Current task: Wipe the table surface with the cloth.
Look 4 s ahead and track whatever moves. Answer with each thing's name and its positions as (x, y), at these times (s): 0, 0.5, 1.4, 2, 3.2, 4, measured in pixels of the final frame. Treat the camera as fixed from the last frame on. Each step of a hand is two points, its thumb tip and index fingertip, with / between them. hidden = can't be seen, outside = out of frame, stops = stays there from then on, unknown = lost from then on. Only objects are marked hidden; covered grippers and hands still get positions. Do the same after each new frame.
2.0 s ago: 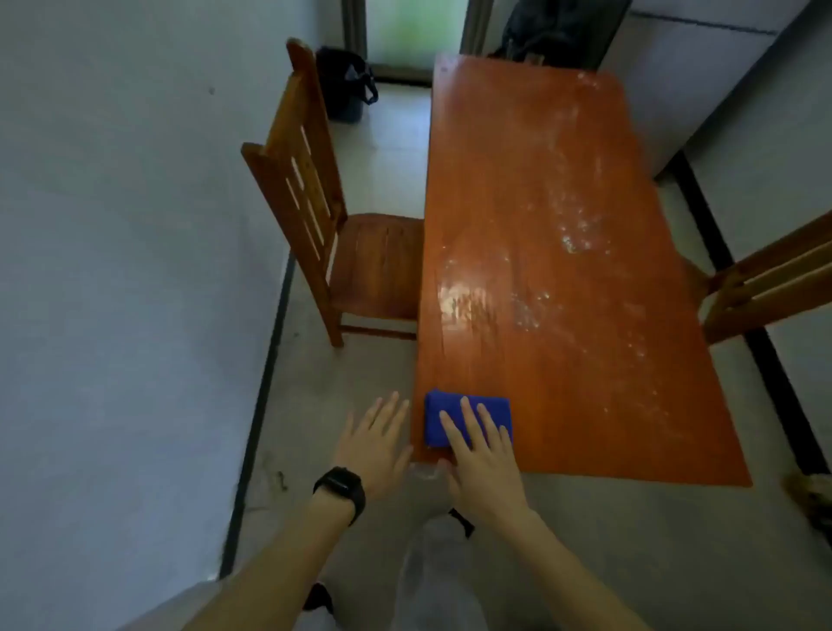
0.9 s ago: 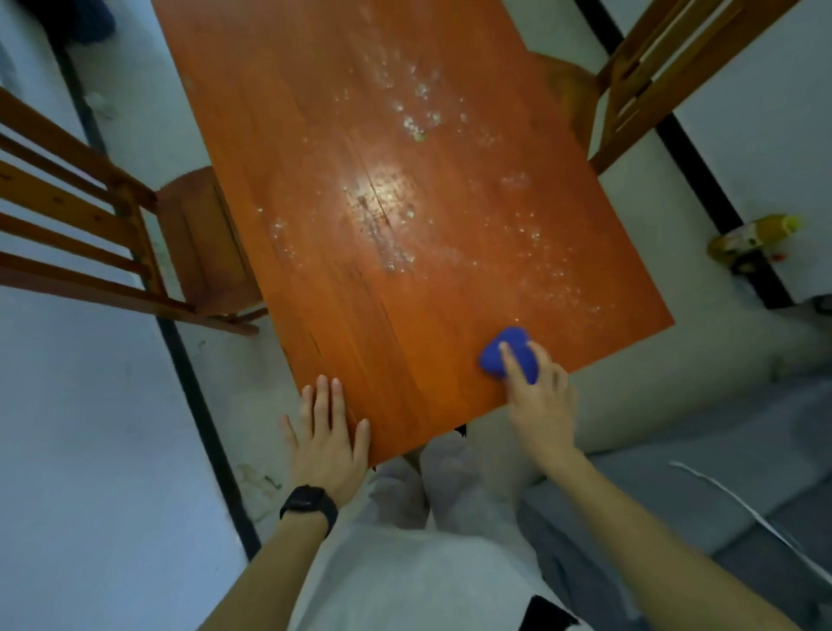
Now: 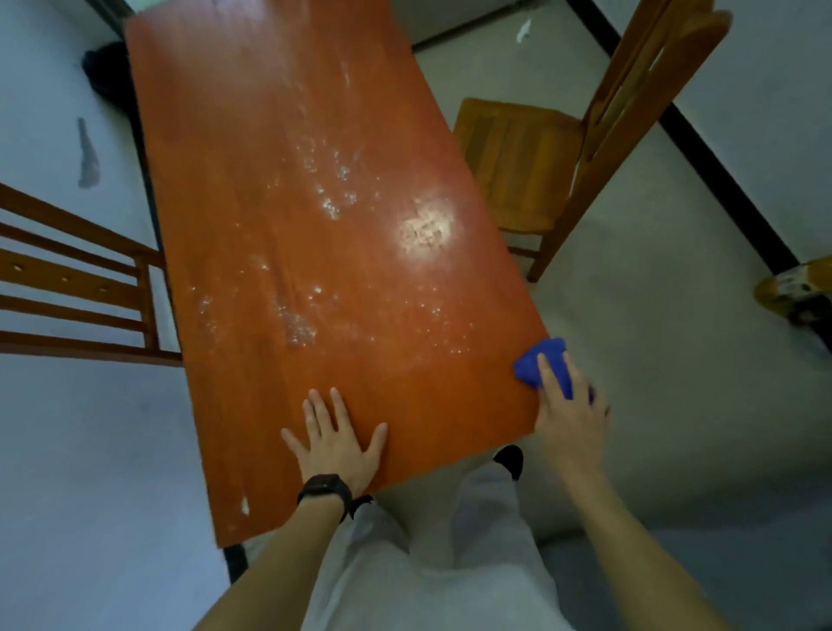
blue cloth: (546, 367) (475, 388) (239, 378) (169, 317) (218, 550) (231, 471)
left hand: (383, 420)/(329, 387) (388, 421)/(332, 387) (215, 481)/(192, 471) (194, 427)/(200, 420) (226, 572)/(222, 542) (249, 543)/(217, 504)
right hand: (545, 397)/(547, 365) (483, 423)/(469, 380) (255, 382)/(231, 348) (196, 318)/(164, 305) (225, 524)/(200, 542) (257, 472)/(226, 454)

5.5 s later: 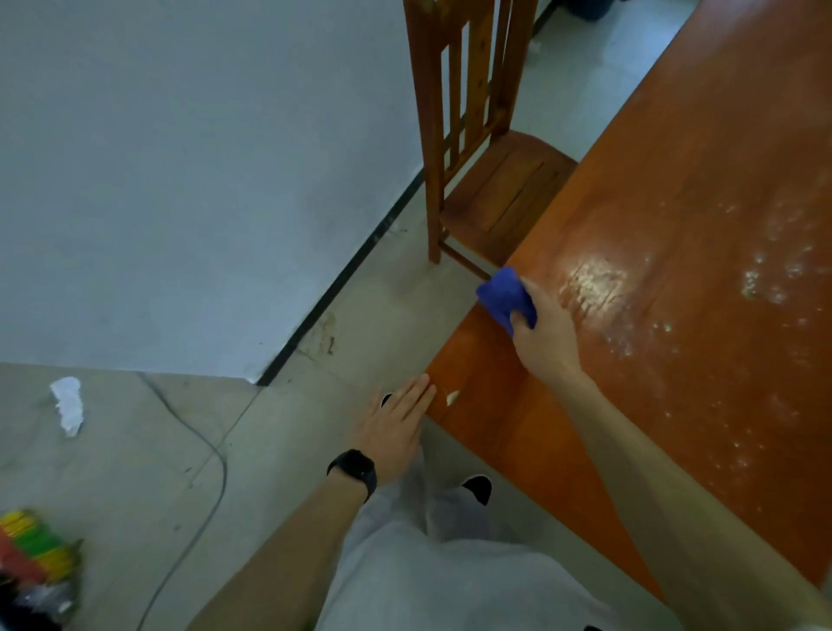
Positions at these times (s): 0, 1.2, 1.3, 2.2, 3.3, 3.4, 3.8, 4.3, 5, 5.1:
blue cloth: (507, 298) (546, 268) (549, 243) (588, 306) (656, 266) (692, 269) (662, 231) (681, 295) (601, 300) (548, 301)
left hand: (422, 424)/(429, 380) (474, 313)/(492, 285) (474, 312)/(492, 284) (497, 325)/(496, 291) (530, 258)/(520, 240) (522, 261)/(513, 248) (515, 271)/(511, 253) (518, 269)/(515, 254) (525, 287)/(537, 252) (525, 288)/(538, 251)
right hand: (518, 312)/(526, 278) (561, 295)/(565, 255) (561, 268)/(566, 231) (581, 346)/(601, 299) (636, 290)/(664, 258) (675, 281)/(709, 264) (645, 248)/(678, 225) (656, 307)/(696, 296) (574, 320)/(614, 295) (529, 338)/(553, 296)

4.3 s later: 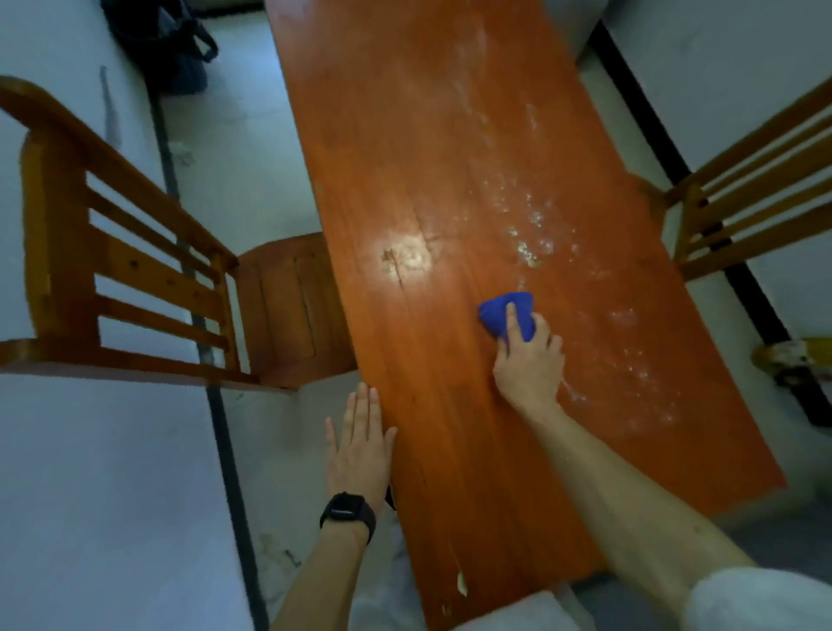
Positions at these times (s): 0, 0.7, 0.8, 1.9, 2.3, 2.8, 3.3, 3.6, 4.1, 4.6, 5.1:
blue cloth: (507, 316) (471, 387) (438, 427) (698, 398) (677, 418) (744, 421) (609, 434) (680, 378) (668, 411) (664, 353) (484, 417)
left hand: (390, 427)/(370, 404) (411, 435)/(388, 395) (411, 435)/(388, 393) (544, 470)/(506, 423) (571, 465)/(542, 415) (615, 475)/(581, 419) (611, 472)/(574, 420) (609, 471)/(573, 421) (610, 471)/(579, 417) (537, 478)/(505, 424) (462, 447)/(431, 404)
right hand: (503, 341)/(516, 308) (471, 422)/(476, 377) (457, 468)/(438, 422) (695, 430)/(703, 390) (686, 453)/(683, 409) (747, 456)/(753, 415) (620, 470)/(610, 428) (691, 411)/(682, 375) (681, 442)/(670, 407) (662, 384)/(669, 347) (500, 456)/(484, 409)

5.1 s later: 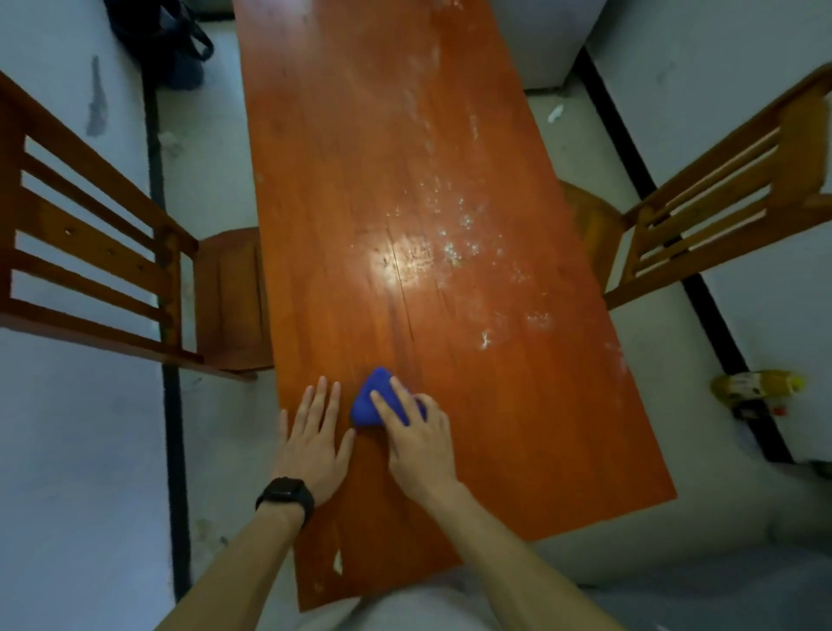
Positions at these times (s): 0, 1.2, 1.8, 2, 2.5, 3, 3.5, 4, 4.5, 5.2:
blue cloth: (380, 399) (392, 324) (492, 329) (606, 314) (668, 363) (481, 318) (610, 312) (645, 334) (483, 316) (479, 313)
left hand: (352, 426)/(331, 383) (353, 411)/(332, 376) (455, 382)/(434, 346) (458, 382)/(436, 347) (471, 386)/(440, 352) (466, 378)/(432, 346) (470, 373)/(431, 345) (471, 384)/(436, 351) (466, 377)/(431, 347) (465, 380)/(432, 347)
right hand: (391, 438)/(379, 392) (412, 354)/(391, 313) (501, 371)/(491, 324) (593, 348)/(607, 306) (662, 383)/(674, 356) (497, 350)/(481, 309) (608, 336)/(612, 306) (648, 356)/(655, 325) (501, 347)/(487, 308) (499, 341)/(481, 305)

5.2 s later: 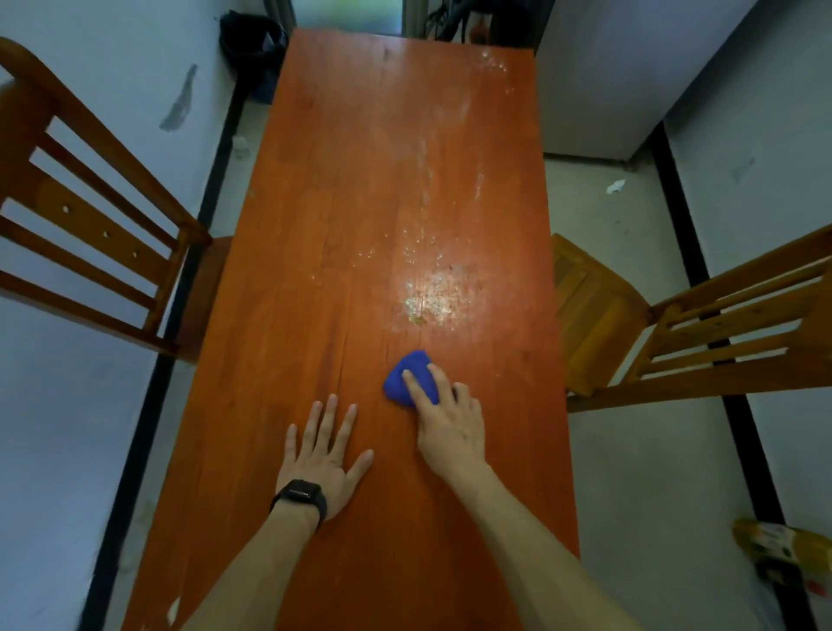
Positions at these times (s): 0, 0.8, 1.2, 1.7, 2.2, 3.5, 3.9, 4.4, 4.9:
blue cloth: (412, 380) (443, 318) (596, 435) (502, 469) (164, 543) (533, 490) (460, 434) (434, 397) (629, 479)
left hand: (370, 450)/(349, 403) (371, 448)/(348, 403) (370, 451)/(349, 403) (225, 493)/(214, 440) (154, 599)/(142, 527) (405, 462)/(408, 417) (416, 448)/(409, 406) stops
right hand: (427, 417)/(417, 372) (450, 357)/(445, 310) (582, 460)/(609, 431) (478, 489)/(522, 472) (202, 587)/(154, 533) (525, 539)/(538, 481) (472, 484)/(463, 429) (436, 441)/(430, 392) (624, 491)/(645, 470)

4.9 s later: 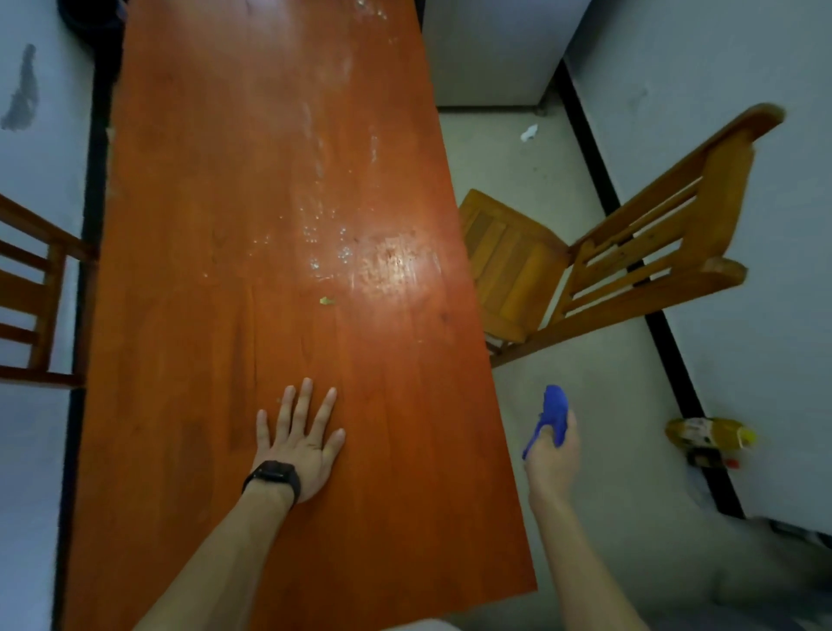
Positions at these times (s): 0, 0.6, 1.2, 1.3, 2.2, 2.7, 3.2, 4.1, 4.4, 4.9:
blue cloth: (553, 415) (398, 625) outside outside (416, 479) (276, 494) (129, 554) (96, 613) (147, 616) (252, 576)
left hand: (342, 430)/(327, 390) (396, 579)/(403, 503) outside outside outside outside outside outside outside outside
right hand: (549, 427)/(566, 403) outside/(422, 593) outside outside (408, 510)/(433, 470) (281, 528)/(298, 478) (155, 580)/(142, 528) (138, 620)/(99, 589) outside/(152, 589) (275, 615)/(272, 564)

